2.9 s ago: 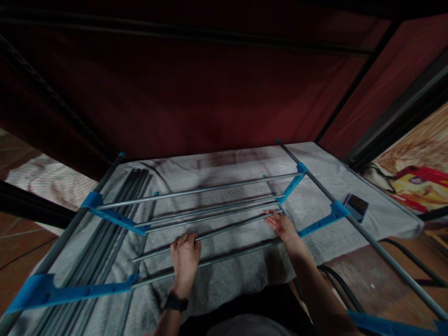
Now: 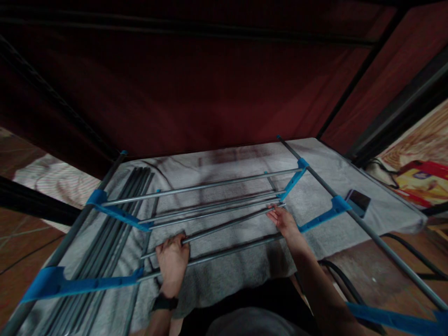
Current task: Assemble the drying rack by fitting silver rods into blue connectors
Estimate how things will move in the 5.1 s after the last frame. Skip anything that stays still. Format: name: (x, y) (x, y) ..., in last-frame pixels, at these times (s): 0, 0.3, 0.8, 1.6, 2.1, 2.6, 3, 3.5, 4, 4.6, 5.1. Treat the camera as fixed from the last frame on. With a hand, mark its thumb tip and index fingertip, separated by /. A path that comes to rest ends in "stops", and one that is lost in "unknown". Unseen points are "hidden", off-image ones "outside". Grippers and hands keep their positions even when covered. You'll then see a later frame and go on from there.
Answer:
silver metal rod: (217, 229) (217, 229) (217, 229) (218, 228) (218, 227) (219, 226) stops
right hand: (273, 207)/(276, 207) (273, 205)/(278, 209) (272, 206)/(277, 208) (272, 206)/(277, 208) (273, 205)/(278, 209) (277, 205)/(280, 207) (278, 205)/(282, 209) (284, 204)/(283, 205) stops

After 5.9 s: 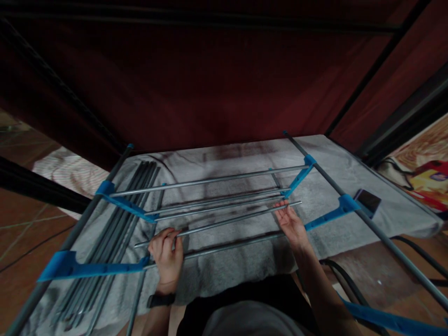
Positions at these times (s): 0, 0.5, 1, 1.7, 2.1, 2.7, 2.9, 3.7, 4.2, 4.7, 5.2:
silver metal rod: (221, 222) (217, 218) (216, 214) (216, 210) (219, 211) (221, 214) (221, 214) (221, 212) (221, 209) (219, 212) (214, 211)
left hand: (178, 237)/(179, 233) (169, 230)/(170, 227) (167, 225)/(167, 220) (166, 224)/(169, 216) (165, 227)/(165, 221) (169, 231)/(170, 224) (169, 232)/(169, 225) (168, 231)/(169, 226) (168, 230)/(169, 225) (161, 231)/(161, 224) (158, 224)/(161, 215)
right hand: (286, 206)/(287, 204) (287, 204)/(287, 203) (284, 200)/(286, 200) (285, 197)/(286, 199) (280, 197)/(283, 198) (283, 196)/(283, 199) (283, 196)/(284, 200) (280, 191)/(284, 195) (279, 188)/(282, 190) (281, 194)/(284, 194) (281, 200)/(284, 200)

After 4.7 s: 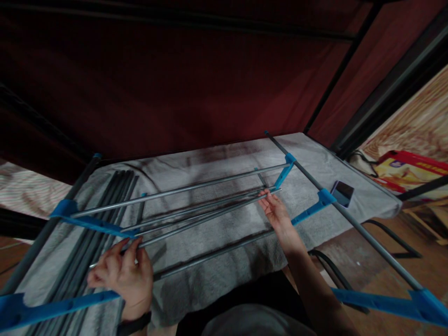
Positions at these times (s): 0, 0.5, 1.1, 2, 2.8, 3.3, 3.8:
left hand: (142, 249)/(141, 241) (137, 241)/(140, 231) (142, 240)/(145, 231) (144, 242)/(143, 234) stops
right hand: (267, 194)/(269, 194) (267, 199)/(270, 199) (270, 196)/(272, 198) (267, 194)/(271, 196) (266, 195)/(271, 197) (264, 192)/(269, 194) (263, 186)/(268, 189)

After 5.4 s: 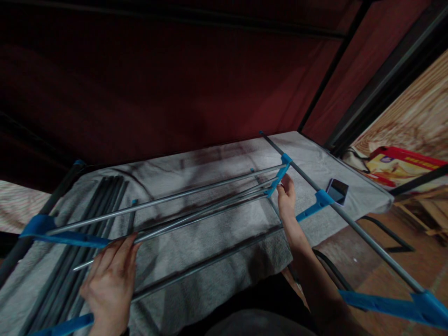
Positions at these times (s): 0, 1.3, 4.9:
silver metal rod: (199, 214) (196, 211) (199, 202)

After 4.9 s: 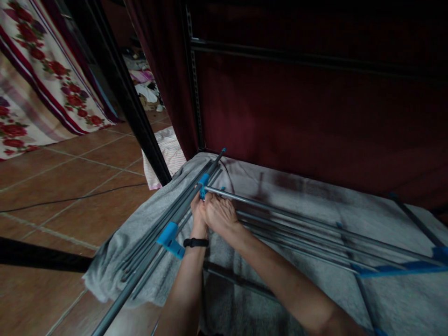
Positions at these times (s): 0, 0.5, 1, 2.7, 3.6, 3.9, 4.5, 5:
silver metal rod: (290, 224) (292, 224) (289, 224) (297, 227) (281, 222) stops
right hand: (207, 203)/(207, 201) (198, 204)/(206, 200) (201, 201)/(205, 200) (211, 206)/(206, 196) (282, 263)/(273, 247) (368, 286)/(378, 280) unknown

